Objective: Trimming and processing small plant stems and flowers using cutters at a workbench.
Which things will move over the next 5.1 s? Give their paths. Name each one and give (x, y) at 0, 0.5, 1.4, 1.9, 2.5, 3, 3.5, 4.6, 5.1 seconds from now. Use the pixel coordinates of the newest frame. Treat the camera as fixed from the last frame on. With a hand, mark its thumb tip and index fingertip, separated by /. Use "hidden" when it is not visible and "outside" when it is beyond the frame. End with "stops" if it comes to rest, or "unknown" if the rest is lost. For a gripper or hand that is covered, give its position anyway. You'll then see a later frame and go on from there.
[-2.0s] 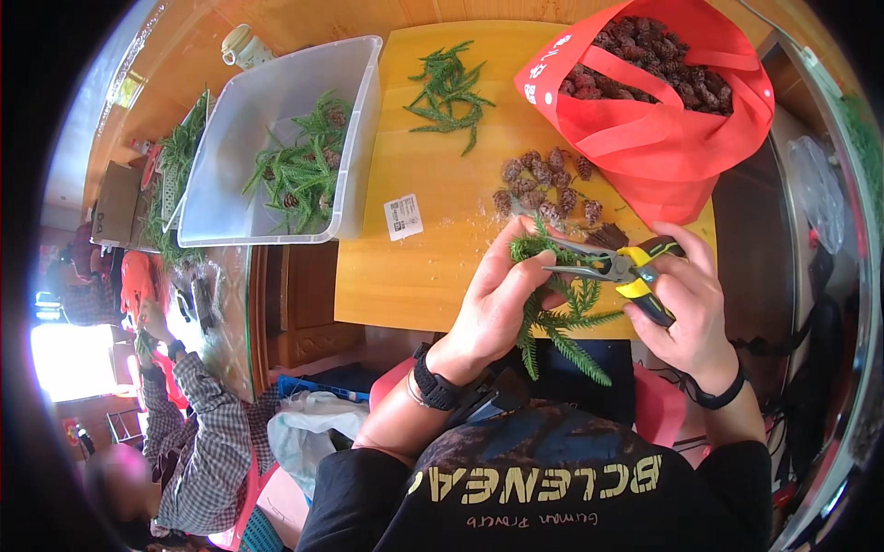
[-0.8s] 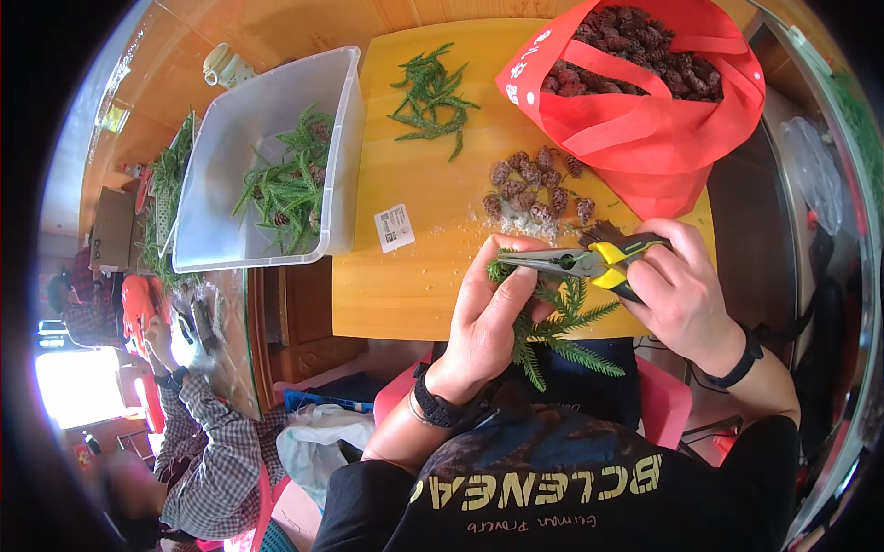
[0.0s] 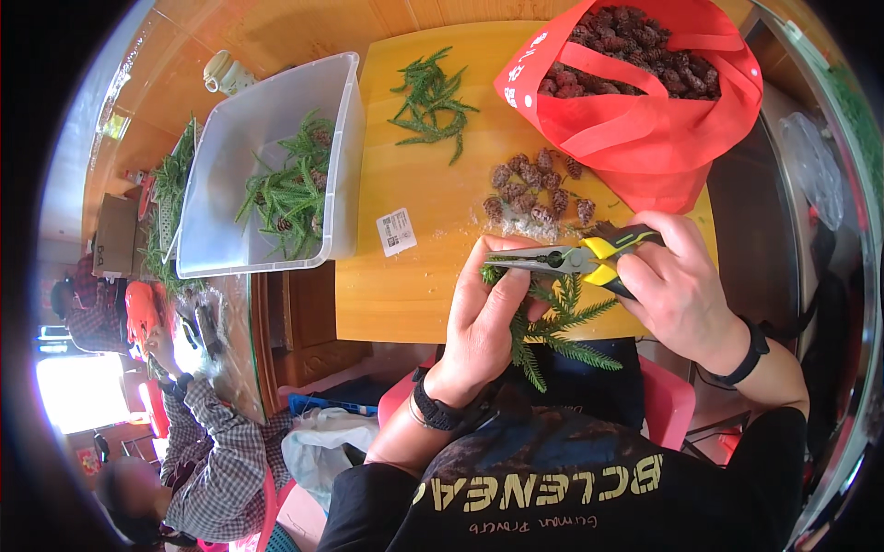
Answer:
yellow and black needle-nose pliers: (583, 259) (562, 253) (594, 233) (606, 243) (674, 240) (668, 240) (677, 246) stops
green artificial pine sprig: (543, 308) (525, 307) (468, 320) (489, 309) (487, 281) (452, 234) stops
small brown pine cone: (493, 208) (493, 208) (493, 208) (493, 208) (493, 208) (493, 208) (494, 208) (522, 257) (526, 268)
left hand: (518, 266)/(531, 252) (504, 261)/(515, 250) (466, 267)/(473, 253) (477, 265)/(483, 249) (480, 254)/(455, 220) (507, 227)/(496, 191) (504, 225)/(496, 193) (525, 282)/(519, 229) (542, 296)/(524, 248)
right hand: (624, 288)/(634, 268) (597, 277)/(605, 263) (631, 267)/(641, 243) (639, 283)/(642, 252) (682, 272)/(697, 262) (682, 269)/(692, 260) (585, 223)/(590, 221) (575, 258)/(594, 243) (570, 261)/(566, 252)

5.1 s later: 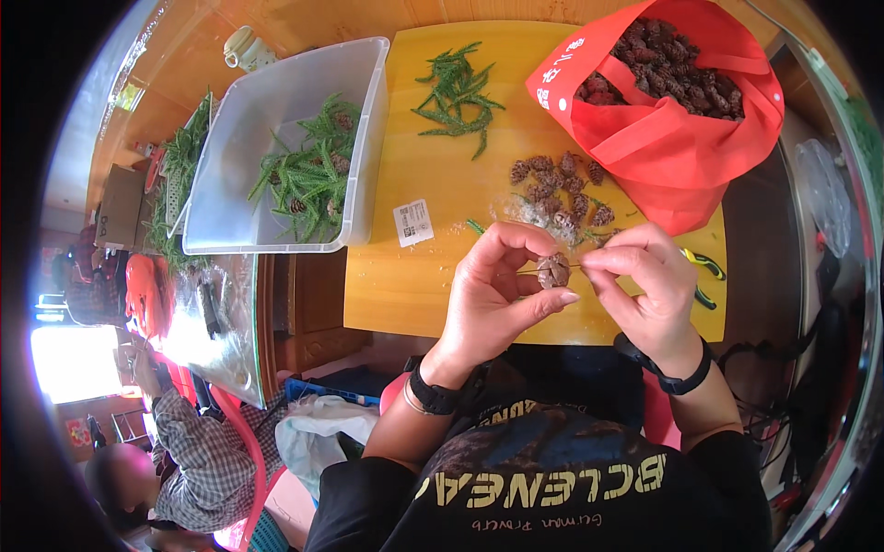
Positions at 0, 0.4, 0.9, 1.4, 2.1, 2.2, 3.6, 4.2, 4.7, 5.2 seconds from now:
small brown pine cone: (552, 270) (556, 269) (554, 275) (558, 278) (559, 301) (559, 302) (572, 285) (570, 290) (569, 301) (576, 302)
thin brown wire: (573, 266) (576, 267) (574, 272) (573, 267) hidden hidden (587, 293) (589, 303) (588, 299) (596, 302)
left hand: (565, 299)/(551, 250) (546, 286)/(556, 244) (535, 289)/(556, 257) (536, 286)/(553, 261) (544, 287)/(558, 279) (547, 287)/(559, 279) (566, 289)/(573, 271) (553, 281)/(564, 273) (561, 295)/(570, 283) (561, 297)/(575, 281)
right hand: (593, 267)/(593, 258) (595, 268)/(593, 259) (586, 280)/(579, 266) (591, 267)/(585, 259) (602, 292)/(552, 268) (602, 293)/(547, 268) (582, 260)/(585, 250) (598, 321)/(567, 253) (619, 301)/(607, 232) (591, 270)/(587, 271)

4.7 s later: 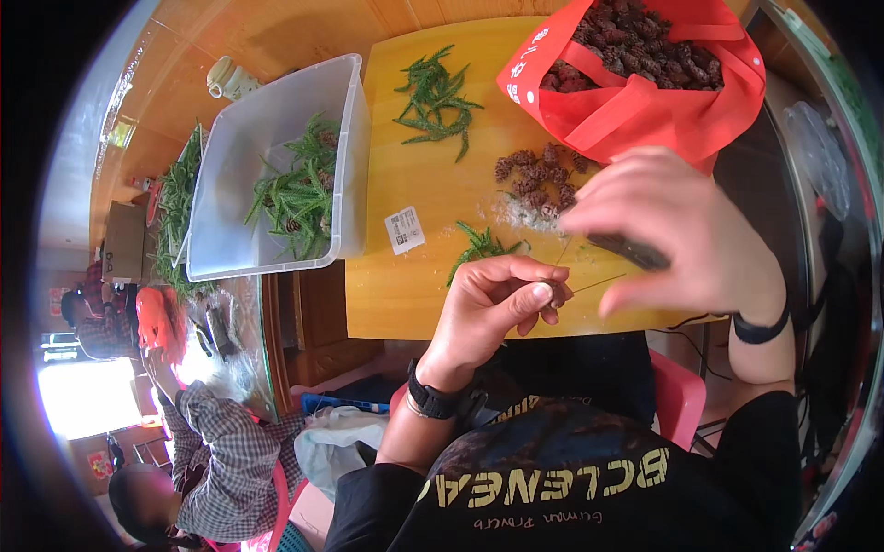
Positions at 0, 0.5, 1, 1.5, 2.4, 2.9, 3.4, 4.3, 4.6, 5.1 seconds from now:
yellow and black needle-nose pliers: (677, 237) (677, 237) (677, 237) (677, 237) (677, 237) (677, 237) (677, 237) (678, 238) (694, 249) (647, 279)
small brown pine cone: (555, 293) (560, 293) (552, 286) (562, 294) (560, 287) (562, 277) (566, 270) (560, 265) (549, 267) (546, 269)
thin brown wire: (577, 288) (584, 291) (580, 284) (585, 283) (575, 271) (569, 264) (571, 251) (569, 251) (556, 251) (549, 250)
left hand: (549, 287)/(558, 275) (548, 289)/(563, 272) (541, 278)/(557, 263) (552, 291)/(559, 279) (551, 294)/(552, 275) (567, 291)/(555, 270) (568, 284)/(561, 263) (545, 266)/(542, 249) (523, 253)/(531, 245) (519, 260)/(525, 250)
right hand: (603, 288)/(584, 218) (574, 259)/(571, 261) (577, 283)/(551, 249) (582, 304)/(567, 274) (576, 281)/(580, 275) (572, 277)/(583, 273) (582, 266)/(586, 262) (692, 270)/(699, 247) (710, 272)/(718, 262) (661, 318)/(684, 310)

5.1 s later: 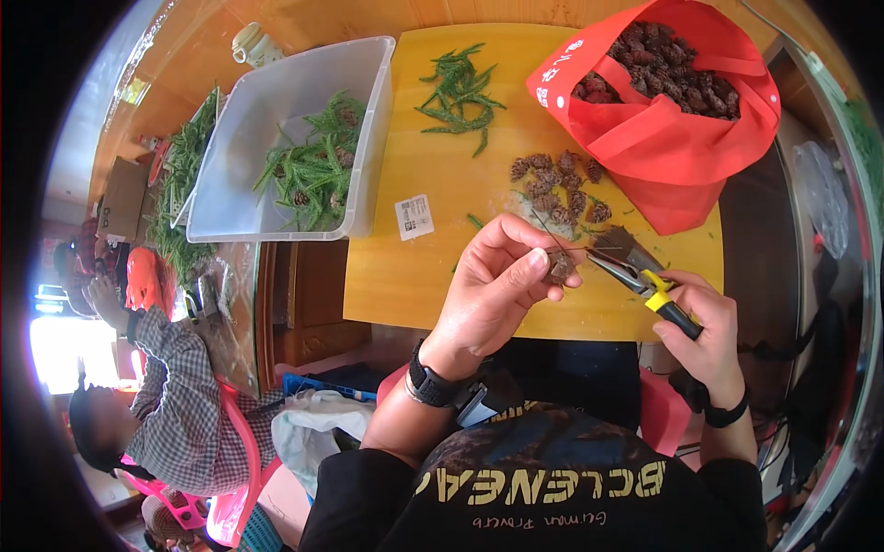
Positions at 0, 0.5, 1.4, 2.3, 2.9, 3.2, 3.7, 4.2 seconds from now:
yellow and black needle-nose pliers: (648, 287) (636, 284) (633, 279) (634, 275) (685, 267) (674, 259) stops
green artificial pine sprig: (474, 225) (474, 225) (474, 225) (474, 225) (474, 225) (474, 225) (474, 225) (494, 261)
small brown pine cone: (558, 265) (561, 275) (566, 256) (567, 244) (554, 245) (556, 246) (590, 274) (599, 254)
thin brown wire: (562, 247) (564, 249) (566, 235) (568, 223) (570, 229) (560, 224) (607, 271) (602, 234)
left hand: (533, 254)/(539, 245) (538, 261)/(539, 253) (559, 268)/(566, 252) (560, 257)/(558, 249) (556, 256)/(536, 232) (539, 247)/(536, 229) (579, 293)/(565, 268) (481, 260)/(485, 220)
right hand: (658, 327)/(680, 322) (640, 331)/(672, 317) (630, 319)/(665, 315) (635, 318)/(659, 317) (696, 299)/(708, 291) (683, 305)/(696, 292) (598, 294)/(588, 248) (599, 261)/(582, 235)

